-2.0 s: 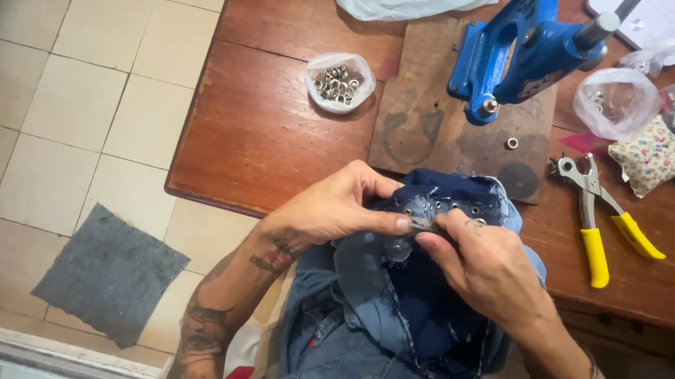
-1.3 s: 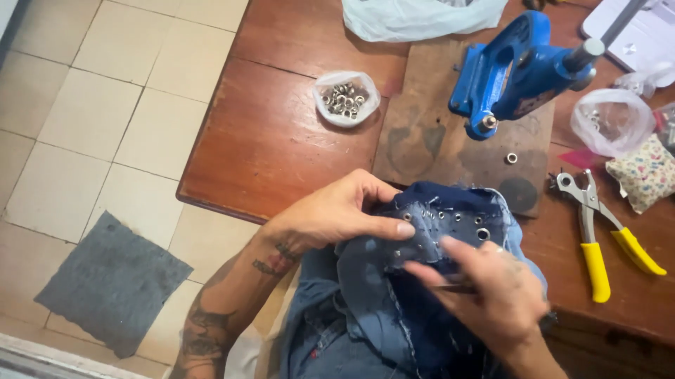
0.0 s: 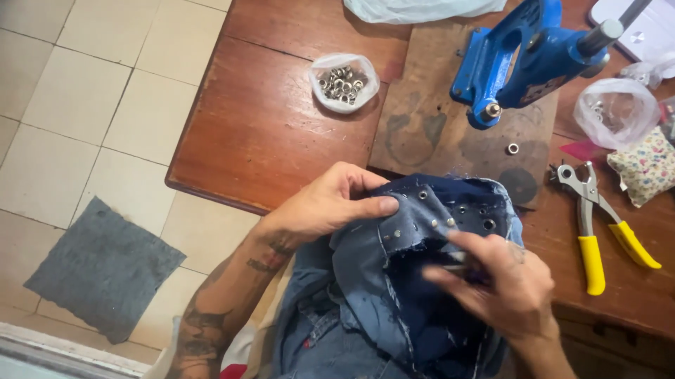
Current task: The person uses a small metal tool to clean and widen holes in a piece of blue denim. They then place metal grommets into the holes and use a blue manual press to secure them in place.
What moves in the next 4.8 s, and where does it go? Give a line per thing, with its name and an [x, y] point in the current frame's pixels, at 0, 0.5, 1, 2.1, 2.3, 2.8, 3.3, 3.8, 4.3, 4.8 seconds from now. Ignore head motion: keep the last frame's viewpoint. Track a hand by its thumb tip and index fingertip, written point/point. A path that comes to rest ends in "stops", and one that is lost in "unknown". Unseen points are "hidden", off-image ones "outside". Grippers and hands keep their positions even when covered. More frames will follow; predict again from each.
blue denim garment: [406, 279] [396, 282] [392, 280] [401, 281] [401, 278] [408, 283] [406, 282] [412, 285] stops
purple-handled thread snips: [464, 266] [425, 230] [423, 226] [425, 222] [424, 224] [429, 222] [412, 280] [424, 264] [411, 262] [430, 255]
left hand: [397, 207]/[410, 212] [395, 210]/[418, 212] [395, 211]/[423, 213] [404, 219]/[421, 217] [408, 223]/[422, 220] [410, 225]/[428, 221] [412, 214]/[422, 220] [413, 205]/[423, 215] [416, 217]/[426, 220] [397, 205]/[408, 188]
right hand: [429, 273]/[454, 234] [425, 249]/[438, 222] [423, 245]/[437, 223] [424, 239]/[441, 226] [425, 241]/[438, 230] [433, 231]/[427, 229] [427, 250]/[415, 234] [436, 244]/[418, 237] [428, 251]/[417, 234] [436, 254]/[429, 220]

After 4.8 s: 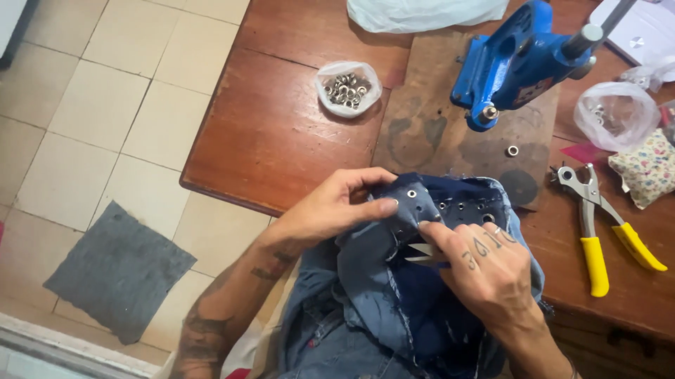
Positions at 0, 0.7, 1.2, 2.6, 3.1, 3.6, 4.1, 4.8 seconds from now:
blue denim garment: [409, 282] [397, 288] [391, 283] [399, 282] stops
purple-handled thread snips: [427, 254] [432, 244] [451, 237] [422, 224] [428, 223] [443, 231] [431, 223] [432, 220]
left hand: [396, 206]/[407, 191] [391, 212]/[411, 216] [399, 210]/[410, 219] [404, 204]/[414, 218] [411, 209]/[423, 217] [411, 209]/[422, 219] [413, 208]/[426, 218] [415, 203]/[425, 219]
right hand: [433, 252]/[427, 220] [419, 261]/[435, 233] [446, 254]/[462, 237] [413, 238]/[431, 232] [421, 235]/[432, 229] [434, 245]/[449, 237] [419, 235]/[440, 225] [426, 232]/[434, 227]

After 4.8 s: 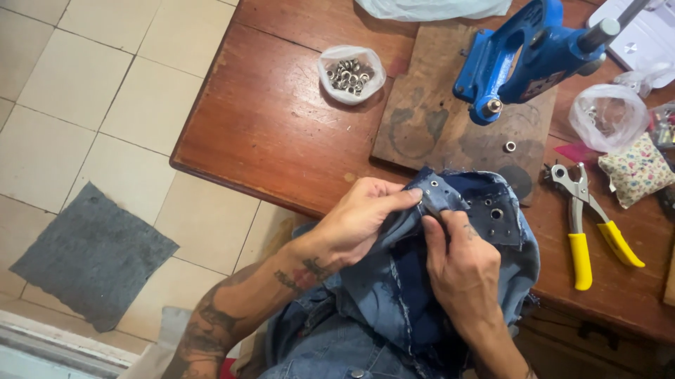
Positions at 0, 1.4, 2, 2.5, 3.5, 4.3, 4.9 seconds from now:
blue denim garment: [403, 276] [409, 278] [410, 276] [408, 278] [433, 282] [423, 275] [444, 305]
purple-handled thread snips: [435, 212] [471, 204] [460, 223] [434, 226] [607, 262] [538, 237] [538, 237]
left hand: [421, 194]/[430, 210] [435, 216]/[438, 206] [422, 192]/[431, 203] [423, 194]/[432, 205] [384, 181]/[377, 181] [404, 170]/[399, 173] [458, 220]/[497, 198]
right hand: [428, 224]/[437, 219] [455, 189]/[453, 199] [461, 240]/[466, 229] [431, 240]/[445, 236] [581, 248]/[623, 239] [447, 256]/[470, 217] [517, 225]/[503, 210]

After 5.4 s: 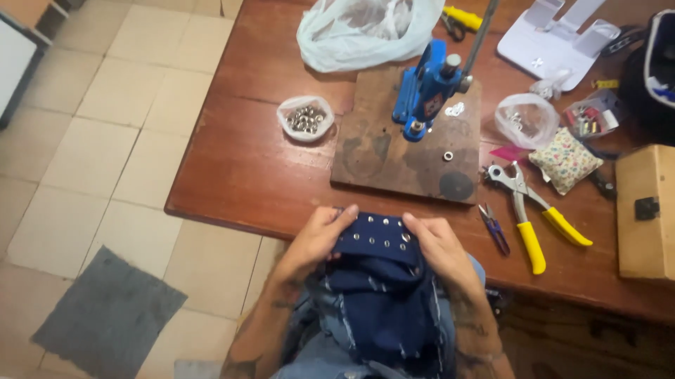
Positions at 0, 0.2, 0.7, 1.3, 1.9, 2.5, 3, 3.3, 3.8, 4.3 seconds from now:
blue denim garment: [378, 300] [374, 280] [381, 269] [382, 266] [383, 276] [389, 255] [387, 231] [387, 232] [386, 228] [387, 223]
metal grommet: [447, 156] [447, 156] [458, 152] [420, 123] [419, 121] [419, 121] hidden hidden hidden hidden
left hand: [357, 208]/[355, 235] [362, 200]/[357, 226] [365, 200]/[359, 224] [368, 209]/[363, 217] [391, 200]/[383, 208] [408, 159]/[398, 173] [415, 109]/[403, 121] [415, 104]/[400, 112] [413, 110]/[404, 110] [421, 117]/[423, 106]
right hand: [405, 216]/[413, 246] [420, 191]/[420, 203] [463, 152]/[460, 148] [419, 125]/[435, 116] [414, 225]/[408, 218] [431, 165]/[425, 173] [436, 117]/[432, 126] [428, 115]/[428, 121] [433, 119]/[438, 126] [428, 120]/[437, 120]

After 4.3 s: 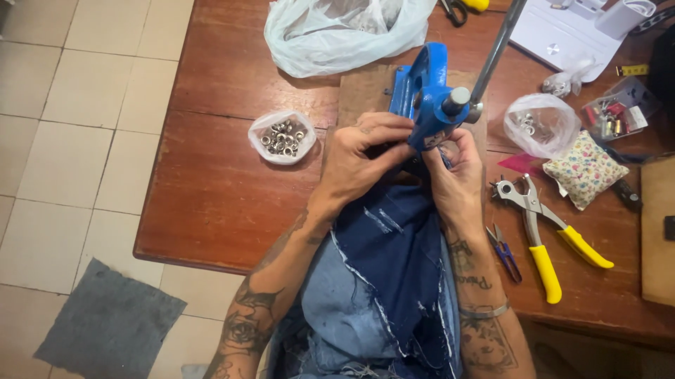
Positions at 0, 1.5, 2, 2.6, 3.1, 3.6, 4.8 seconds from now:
blue denim garment: [380, 268] [389, 266] [389, 271] [389, 280] [389, 282] [388, 285] [382, 276]
metal lever of the blue press: [499, 48] [499, 48] [499, 48] [499, 48] [499, 48] [499, 48] [515, 54]
small flat metal washer: hidden hidden [459, 123] [428, 151] [423, 152] hidden hidden
left hand: [413, 148]/[416, 136] [417, 157]/[413, 139] [417, 157]/[412, 141] [416, 154]/[416, 138] [414, 153]/[416, 138] [415, 162]/[415, 137] outside
right hand: [422, 140]/[432, 138] [475, 103]/[472, 98] [467, 116]/[468, 104] [428, 147]/[437, 137] [421, 152]/[424, 139] [418, 156]/[415, 143] [415, 157]/[417, 142]

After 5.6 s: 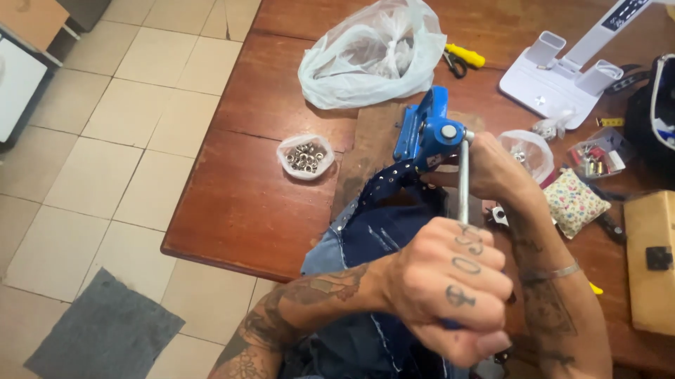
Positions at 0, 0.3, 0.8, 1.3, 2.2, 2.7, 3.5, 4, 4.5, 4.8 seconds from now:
blue denim garment: [380, 247] [388, 240] [399, 283] [395, 273] [395, 309] [396, 329] [388, 324] [378, 324] [378, 323] [398, 315]
metal grommet: hidden hidden hidden [414, 165] [432, 237] [428, 257] hidden hidden hidden [434, 253]
metal lever of the blue press: [464, 189] [456, 192] [487, 178] [486, 54] [488, 78] stops
metal grommet: hidden hidden hidden hidden hidden hidden hidden hidden [304, 151] [398, 193]
left hand: [504, 338]/[462, 316] [439, 334]/[442, 329] [529, 288]/[518, 283] outside [361, 203]/[360, 230] [371, 231]/[365, 239] [384, 237]/[375, 241] stops
right hand: [429, 174]/[444, 165] [427, 171]/[446, 159] [439, 156]/[427, 154] [425, 184]/[425, 183] [461, 221]/[452, 244] [454, 247]/[448, 240] [325, 163]/[327, 157] [310, 158]/[311, 150] [307, 160]/[300, 148] [399, 197]/[401, 185]

